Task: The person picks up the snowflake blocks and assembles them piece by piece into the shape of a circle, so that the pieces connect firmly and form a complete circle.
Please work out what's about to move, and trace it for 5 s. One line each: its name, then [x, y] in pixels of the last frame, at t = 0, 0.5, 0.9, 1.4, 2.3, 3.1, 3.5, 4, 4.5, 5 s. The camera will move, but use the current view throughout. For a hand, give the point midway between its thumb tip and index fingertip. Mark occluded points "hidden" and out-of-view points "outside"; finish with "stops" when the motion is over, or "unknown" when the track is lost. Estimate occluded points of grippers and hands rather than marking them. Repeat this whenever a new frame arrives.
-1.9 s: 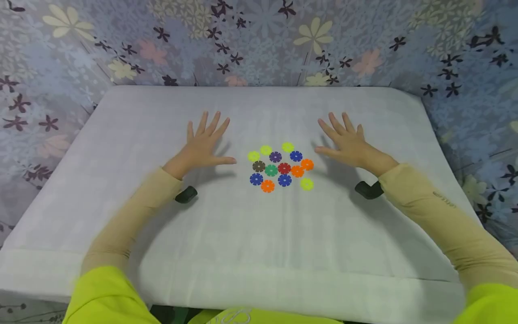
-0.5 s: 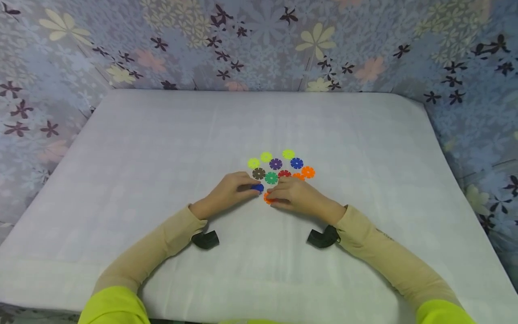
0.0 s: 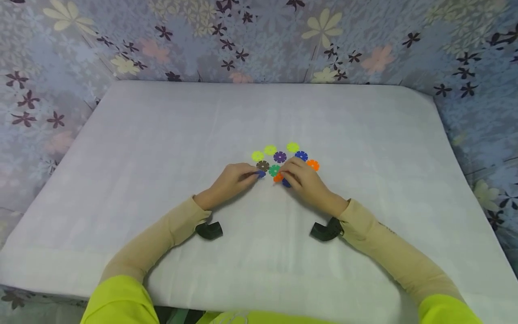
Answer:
blue snowflake block: [260, 174] [265, 175] [266, 178] [267, 180] [257, 170] [259, 171] [259, 171] [260, 175] [260, 173] [260, 186]
orange snowflake block: [278, 178] [278, 177] [276, 179] [275, 182] [268, 171] [269, 175] [269, 174] [269, 182] stops
green snowflake block: [274, 170] [274, 170] [274, 170] [274, 170] [278, 178] [281, 173] [281, 175] [279, 182] [281, 178] [278, 172]
left hand: [266, 176] [272, 177] [273, 179] [275, 182] [265, 174] [265, 176] [265, 176] [267, 178] stops

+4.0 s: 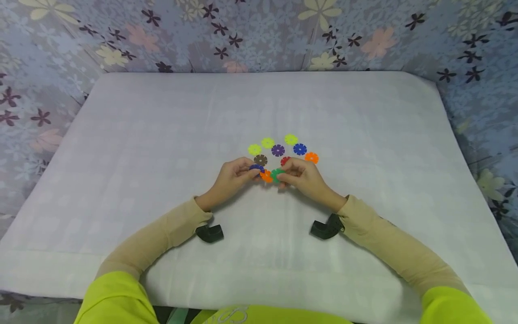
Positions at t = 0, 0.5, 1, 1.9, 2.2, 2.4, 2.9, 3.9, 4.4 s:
blue snowflake block: [257, 168] [256, 166] [257, 180] [238, 176] [238, 178] stops
orange snowflake block: [266, 176] [267, 171] [266, 173] [243, 164] [244, 165] stops
green snowflake block: [277, 176] [279, 171] [276, 165] [248, 156] [250, 158] [251, 159] [251, 159] [247, 158] [252, 161]
left hand: [264, 172] [263, 172] [267, 172] [253, 158] [253, 160] [254, 161] [253, 161] [251, 159] [256, 163]
right hand: [285, 177] [287, 175] [283, 166] [266, 143] [260, 150] [260, 148] [257, 153] [265, 154] [267, 159]

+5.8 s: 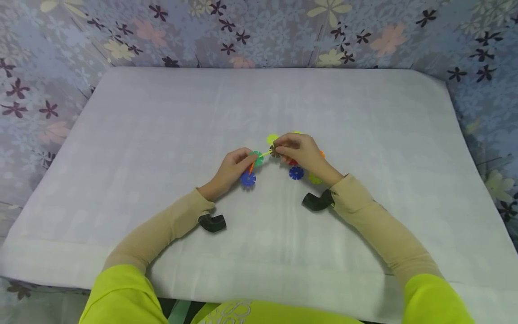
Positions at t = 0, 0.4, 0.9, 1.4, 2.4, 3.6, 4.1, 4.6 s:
blue snowflake block: [248, 180] [248, 180] [246, 183] [244, 186] [256, 192] [260, 194] [265, 198] [269, 196]
orange snowflake block: [252, 168] [252, 169] [251, 171] [250, 174] [255, 180] [256, 182] [261, 187] [264, 186]
green snowflake block: [257, 159] [257, 160] [257, 163] [258, 167] [254, 170] [253, 173] [256, 177] [259, 176]
yellow snowflake block: [265, 154] [265, 155] [265, 159] [266, 164] [260, 158] [260, 161] stops
brown snowflake block: [275, 151] [277, 153] [276, 157] [275, 164] [267, 151] stops
red snowflake block: [290, 160] hidden hidden hidden [294, 155] [279, 149] stops
right hand: [280, 149] [284, 149] [281, 153] [281, 158] [290, 146] [286, 152] [282, 153] [281, 145]

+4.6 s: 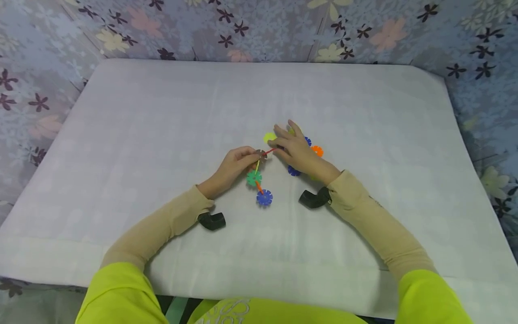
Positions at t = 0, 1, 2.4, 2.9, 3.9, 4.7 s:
blue snowflake block: [264, 198] [259, 198] [270, 214] [275, 216] [264, 221] [268, 218]
orange snowflake block: [259, 188] [255, 187] [262, 205] [266, 208] [257, 212] [260, 210]
green snowflake block: [254, 178] [252, 178] [254, 197] [257, 200] [250, 204] [252, 201]
yellow snowflake block: [257, 167] [257, 167] [255, 184] [257, 188] [250, 191] [251, 189]
brown snowflake block: [261, 156] [262, 156] [254, 175] [256, 179] stops
red snowflake block: [270, 151] [272, 153] [262, 165] [262, 169] [257, 171] [258, 169]
yellow snowflake block: [270, 138] [281, 151] [269, 159] stops
blue snowflake block: [294, 170] [294, 170] [295, 169] [282, 157] [277, 164] [277, 162]
right hand: [277, 147] [291, 146] [298, 162] [291, 161] [286, 169] [288, 160]

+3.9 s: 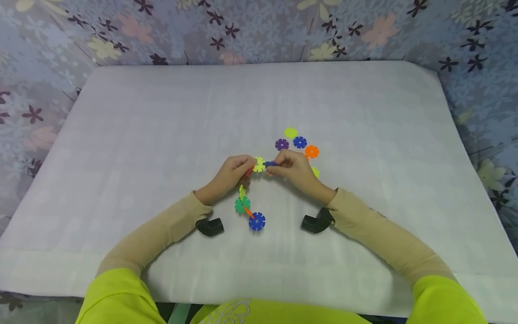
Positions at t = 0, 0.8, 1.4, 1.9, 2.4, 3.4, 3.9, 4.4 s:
blue snowflake block: [257, 221] [261, 219] [263, 218] [264, 216] [268, 219] [275, 220] [282, 219] [279, 218]
orange snowflake block: [249, 213] [252, 211] [254, 210] [255, 208] [258, 211] [265, 215] stops
green snowflake block: [243, 205] [244, 202] [247, 202] [249, 200] [250, 203] [255, 209] [260, 214] [257, 214]
yellow snowflake block: [242, 193] [243, 190] [245, 191] [247, 189] [249, 192] [252, 197] [254, 205] [250, 204]
brown snowflake block: [244, 183] [245, 181] [247, 181] [249, 180] [249, 183] [249, 189] [248, 195] [244, 195]
red snowflake block: [248, 172] [249, 170] [251, 171] [253, 170] [253, 173] [253, 178] [250, 183] [247, 183]
yellow snowflake block: [259, 165] [259, 163] [259, 162] [261, 160] [261, 163] [259, 167] [254, 173] [250, 174]
blue snowflake block: [271, 164] [270, 162] [270, 160] [271, 157] [272, 161] [267, 163] [263, 166] [260, 167]
orange snowflake block: hidden hidden [296, 153] [284, 157] [285, 160] [278, 160] [273, 162] [270, 163]
left hand: [260, 167] [259, 166] [262, 166] [265, 164] [266, 167] [267, 166] [274, 164] [270, 163]
right hand: [277, 169] [279, 160] [297, 158] [291, 155] [289, 158] [283, 157] [284, 158] [288, 160]

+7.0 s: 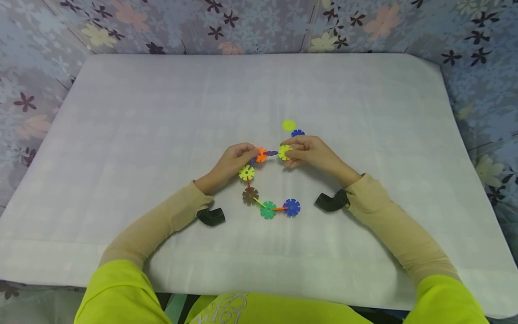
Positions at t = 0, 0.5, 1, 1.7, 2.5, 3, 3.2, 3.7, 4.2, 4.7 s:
blue snowflake block: [291, 208] [291, 204] [291, 205] [292, 202] [298, 205] [302, 201] [302, 199] [301, 197] [300, 195] [297, 197]
orange snowflake block: [280, 210] [280, 207] [280, 208] [280, 206] [286, 209] [292, 206] [291, 205] [292, 204] [292, 203] [288, 205]
green snowflake block: [269, 210] [269, 209] [270, 209] [269, 209] [276, 213] stops
yellow snowflake block: [259, 202] [258, 202] [259, 203] [259, 204] [264, 209] stops
brown snowflake block: [250, 195] [249, 196] [250, 195] [249, 198] [255, 205] [259, 203] [259, 204] stops
red snowflake block: [248, 184] [247, 185] [248, 185] [247, 187] [249, 193] [254, 192] [253, 194] [252, 196] stops
yellow snowflake block: [247, 173] [246, 173] [247, 173] [245, 175] [245, 182] [249, 182] [247, 184] [246, 186] stops
blue snowflake block: [253, 162] [252, 164] [252, 163] [252, 166] [249, 173] [251, 171] [249, 174] [249, 174] [248, 176] [246, 177]
orange snowflake block: [261, 155] [260, 156] [260, 155] [260, 159] [255, 163] [255, 161] [253, 164] stops
purple snowflake block: [272, 153] [270, 155] [271, 153] [270, 157] [264, 156] [261, 152] [260, 155] [259, 155] [259, 157] [257, 159]
yellow snowflake block: [285, 153] [283, 155] [283, 152] [282, 155] [272, 151] [270, 145] [269, 148] [268, 148] [268, 152] [266, 152]
blue snowflake block: [298, 134] [298, 134] [298, 134] [298, 134] [298, 134] [299, 136] [293, 138] [280, 148] [278, 152] [276, 152]
right hand: [291, 151] [289, 154] [290, 150] [289, 154] [286, 142] [304, 136] [300, 140] [289, 152] [288, 155] [286, 156]

